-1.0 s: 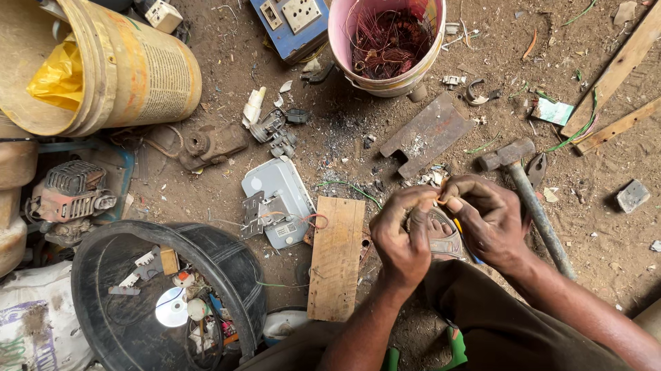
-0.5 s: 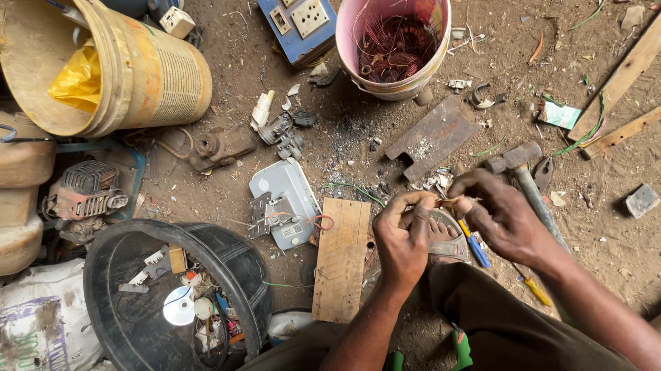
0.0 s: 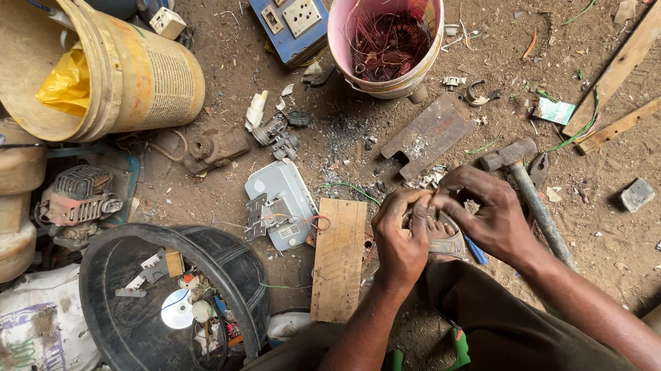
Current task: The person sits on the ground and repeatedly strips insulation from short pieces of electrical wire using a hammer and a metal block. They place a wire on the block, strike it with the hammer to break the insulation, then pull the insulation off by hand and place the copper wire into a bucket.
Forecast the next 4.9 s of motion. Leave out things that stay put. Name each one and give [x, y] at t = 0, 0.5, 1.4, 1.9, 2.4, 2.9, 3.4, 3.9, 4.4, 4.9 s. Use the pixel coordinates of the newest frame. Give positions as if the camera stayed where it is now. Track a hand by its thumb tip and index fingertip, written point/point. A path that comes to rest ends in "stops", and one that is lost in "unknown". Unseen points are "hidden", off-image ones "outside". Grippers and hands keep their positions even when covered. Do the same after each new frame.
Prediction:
short copper wire piece with orange insulation: [433, 196] [450, 188] [456, 190] [457, 191] [342, 203] [407, 196] [423, 219] [420, 214] hidden hidden
left hand: [425, 199]/[426, 196] [428, 191]/[434, 191] [445, 199]/[446, 190] [434, 191]/[437, 188] [318, 203]/[318, 200] [375, 194]/[381, 190] [405, 212]/[402, 206] [405, 208]/[408, 207] [386, 221]/[387, 215] [385, 122]/[389, 118]
right hand: [440, 202]/[442, 188] [471, 180]/[469, 179] [460, 198]/[462, 193] [478, 182]/[471, 181] [617, 153]/[603, 148] [495, 198]/[499, 193] [432, 213]/[427, 220] [427, 219]/[423, 209] [497, 167]/[492, 176] [543, 150]/[562, 126]

